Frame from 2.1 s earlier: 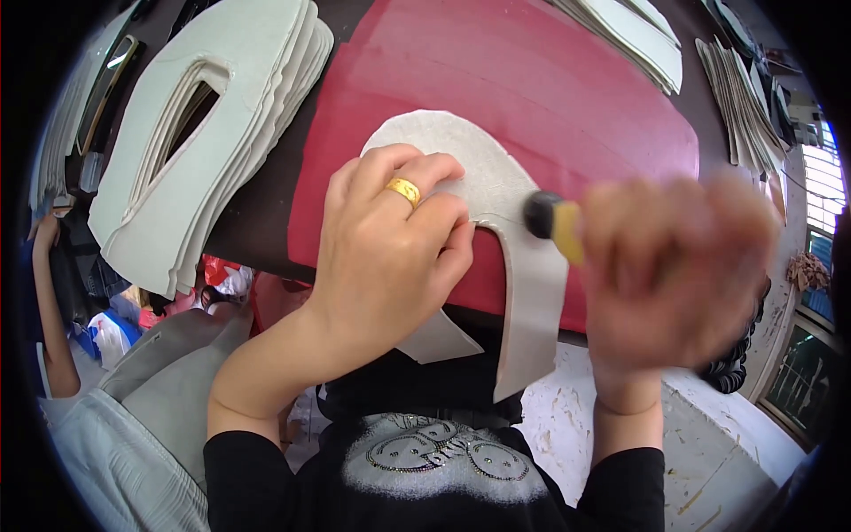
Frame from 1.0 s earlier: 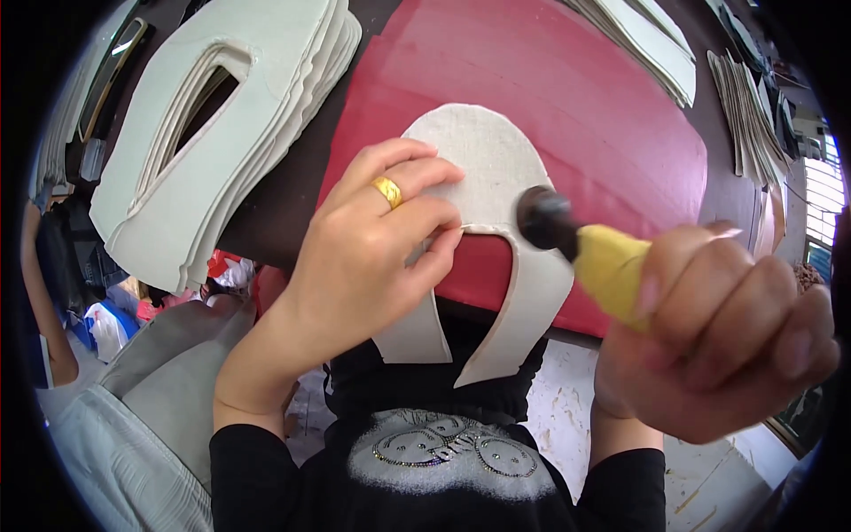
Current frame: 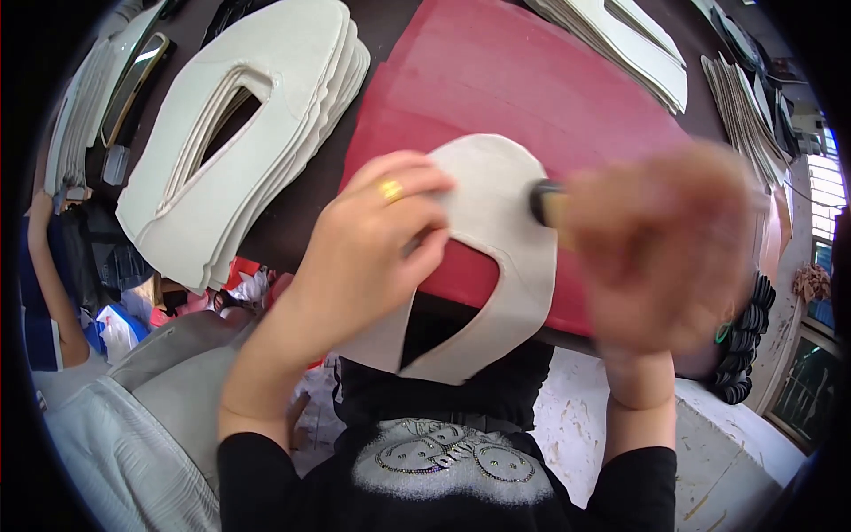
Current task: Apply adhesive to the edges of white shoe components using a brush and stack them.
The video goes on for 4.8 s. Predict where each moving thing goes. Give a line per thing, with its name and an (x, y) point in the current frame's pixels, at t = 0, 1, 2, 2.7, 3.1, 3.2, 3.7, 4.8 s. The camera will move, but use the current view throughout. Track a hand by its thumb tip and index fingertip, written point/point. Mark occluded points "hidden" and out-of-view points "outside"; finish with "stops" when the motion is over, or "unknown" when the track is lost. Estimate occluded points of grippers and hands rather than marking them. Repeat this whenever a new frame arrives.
hammer with yellow-wrapped head and wooden handle: (569, 213) (618, 267) (562, 268) (617, 255) (611, 283) (545, 286) (450, 297) (683, 312)
white U-shaped shoe upper: (489, 217) (551, 239) (514, 242) (558, 227) (581, 247) (540, 223) (539, 217) (187, 33)
left hand: (439, 228)/(440, 226) (509, 249)/(514, 246) (443, 282)/(445, 278) (478, 260)/(489, 257) (443, 267)/(452, 262) (435, 274)/(444, 269) (388, 279)/(398, 275) (92, 124)/(87, 108)
right hand: (672, 166)/(595, 168) (746, 283)/(703, 282) (772, 231)/(719, 242) (739, 210)/(689, 205) (702, 213)/(654, 184) (692, 225)/(643, 186) (614, 228)/(544, 200) (753, 318)/(738, 316)

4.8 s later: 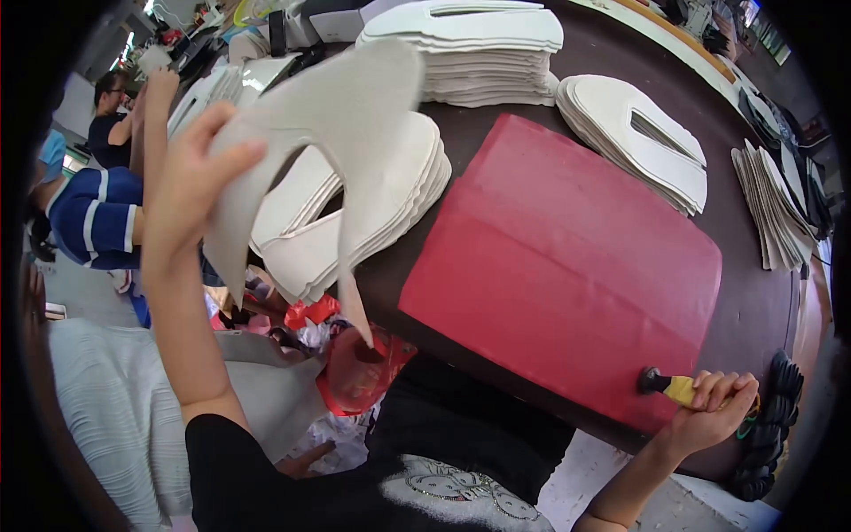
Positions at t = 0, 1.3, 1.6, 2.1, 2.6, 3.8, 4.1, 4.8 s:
hammer with yellow-wrapped head and wooden handle: (682, 390) (674, 383) (666, 370) (732, 376) (692, 301) (806, 333) (772, 313) hidden
white U-shaped shoe upper: (326, 117) (347, 157) (335, 175) (358, 182) (497, 171) (799, 208) hidden hidden
stack of white shoe uppers: (366, 206) (366, 206) (329, 213) (398, 204) (545, 198) (786, 199) stops
white U-shaped shoe upper: (636, 126) (636, 126) (636, 126) (636, 126) (636, 126) (636, 126) (647, 137) (658, 110)
left hand: (261, 153)/(255, 138) (363, 136)/(369, 119) (361, 166)/(360, 152) (372, 175)/(386, 135) (599, 186)/(628, 131) (502, 239)/(516, 207) (619, 110)/(603, 93) (632, 66)/(622, 62)
right hand: (753, 387)/(735, 386) (742, 371)/(726, 373) (732, 357)/(715, 358) (705, 329)/(725, 302) (607, 229)/(632, 174) (820, 251)/(817, 273) (809, 265)/(799, 252) (734, 260)/(720, 259)

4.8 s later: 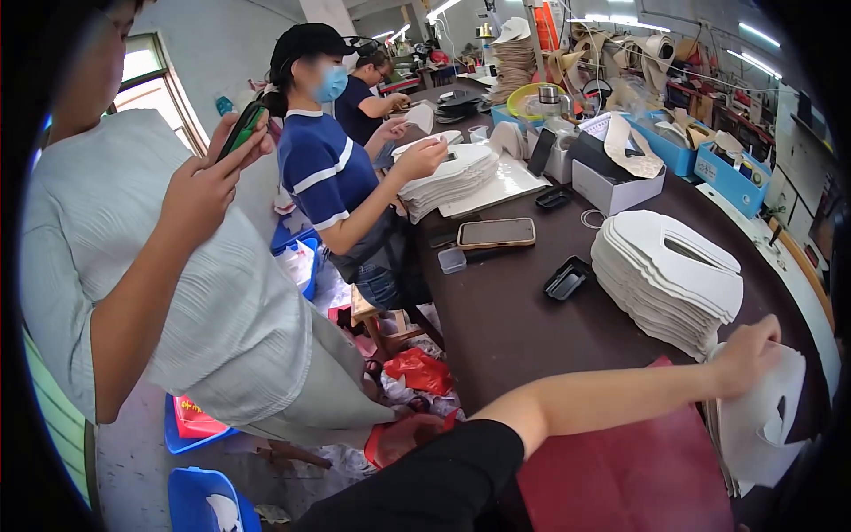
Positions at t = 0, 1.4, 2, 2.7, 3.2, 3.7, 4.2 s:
hammer with yellow-wrapped head and wooden handle: hidden outside outside outside (615, 506) (613, 478) (597, 517)
white U-shaped shoe upper: (765, 406) (566, 466) (566, 467) (579, 498) (533, 493) (531, 492) (599, 492)
left hand: (769, 361)/(765, 354) outside outside (580, 505)/(584, 504) (584, 486)/(590, 484) (584, 477)/(581, 475) (587, 482)/(587, 483)

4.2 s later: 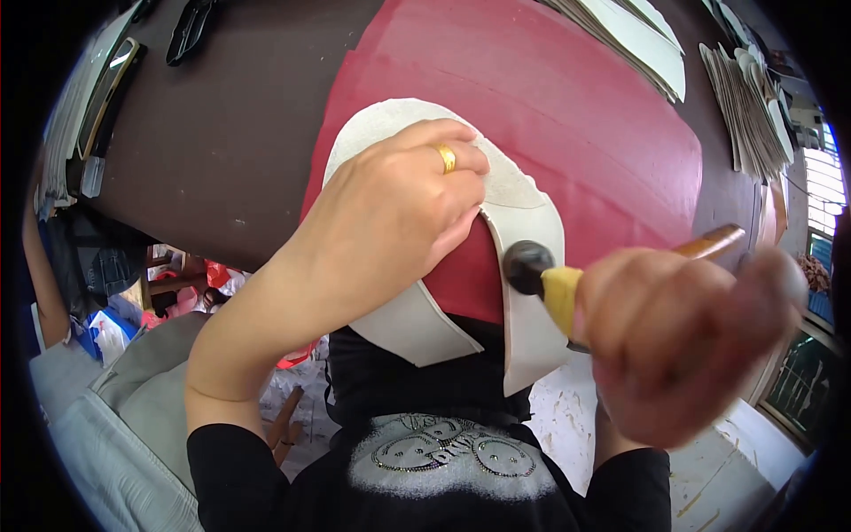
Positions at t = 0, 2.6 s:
white U-shaped shoe upper: (492, 193) (539, 227)
left hand: (458, 199)/(460, 202) (470, 218)/(474, 223)
right hand: (706, 175)/(624, 172) (740, 266)/(690, 293)

